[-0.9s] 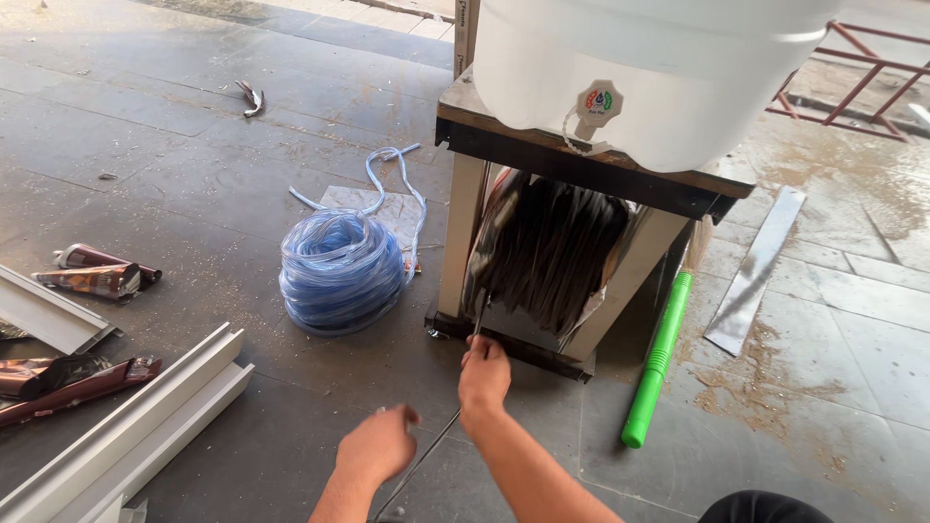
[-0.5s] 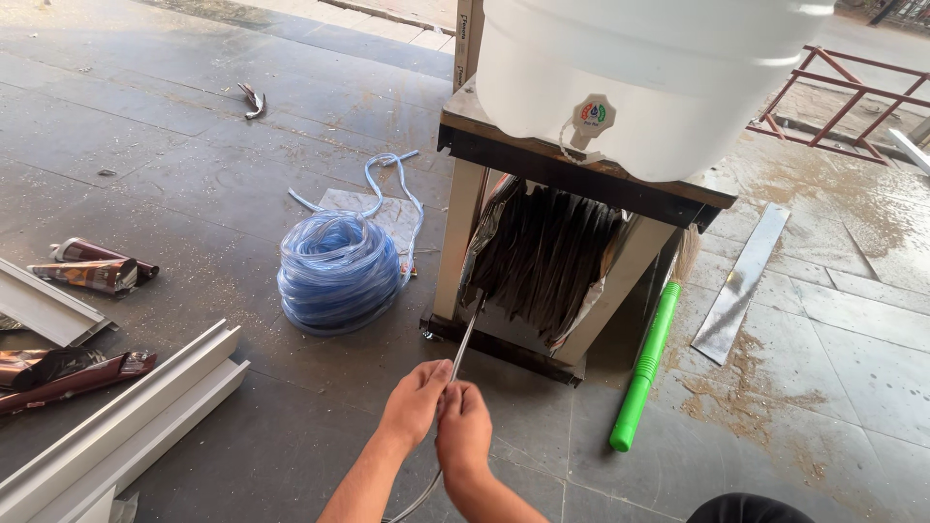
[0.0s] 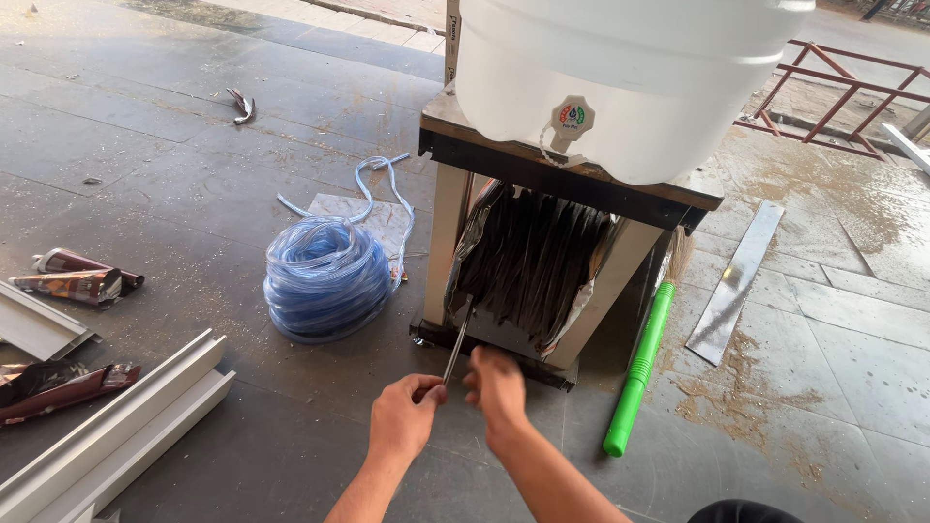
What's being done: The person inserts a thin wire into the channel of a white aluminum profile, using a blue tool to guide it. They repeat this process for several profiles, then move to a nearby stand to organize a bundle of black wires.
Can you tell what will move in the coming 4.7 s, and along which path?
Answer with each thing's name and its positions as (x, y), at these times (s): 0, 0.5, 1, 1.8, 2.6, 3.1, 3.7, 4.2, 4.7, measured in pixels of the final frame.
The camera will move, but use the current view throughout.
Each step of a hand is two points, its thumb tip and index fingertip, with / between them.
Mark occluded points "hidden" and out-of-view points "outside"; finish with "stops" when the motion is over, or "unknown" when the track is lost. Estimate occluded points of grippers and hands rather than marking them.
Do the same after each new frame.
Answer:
spool of black wire: (533, 261) (533, 261) (519, 273) (522, 261) (507, 272) (514, 264) (514, 264) (531, 257) (515, 270)
thin black wire strand: (453, 360) (446, 378) (440, 379) (426, 372) (436, 401) (431, 418) (469, 364) (472, 387) (479, 403)
left hand: (437, 386)/(436, 380) (436, 385)/(441, 376) (415, 410)/(419, 405) (399, 411)/(402, 397) (406, 467)/(418, 474) (394, 501)/(403, 507) (445, 321)/(414, 302) (463, 210)/(463, 220) (459, 318)/(446, 302)
right hand: (479, 354)/(482, 361) (467, 352)/(439, 328) (479, 235)/(470, 229) (522, 359)/(565, 329) (568, 291)/(576, 288) (486, 367)/(470, 372) (474, 348)/(460, 351) (471, 421)/(458, 426) (479, 442)/(465, 449)

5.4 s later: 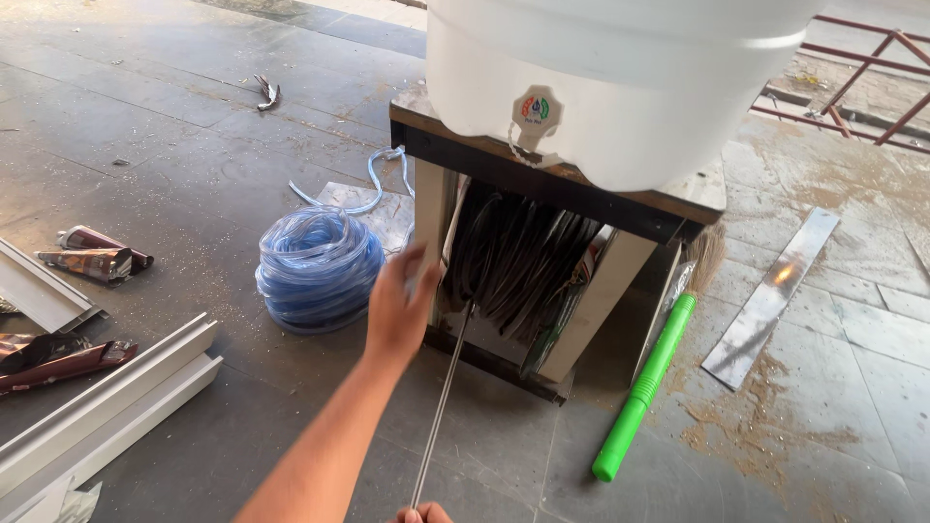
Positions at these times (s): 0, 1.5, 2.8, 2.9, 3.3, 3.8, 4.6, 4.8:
thin black wire strand: (436, 429) (448, 399) (448, 399) (448, 381) (457, 372) (460, 368) (399, 453) (384, 444)
left hand: (434, 265)/(423, 245) (457, 322)/(412, 292) (369, 396)/(364, 383) (373, 398)/(369, 385) (385, 399)/(381, 390) (410, 403)/(406, 391) (416, 442)/(425, 449) (399, 432)/(405, 435)
right hand: (411, 500)/(404, 509) (527, 341)/(555, 336) (464, 337)/(465, 338) (459, 333)/(463, 332) (490, 311)/(487, 307) (471, 368)/(462, 364) (403, 489)/(393, 494) (473, 420)/(502, 412)

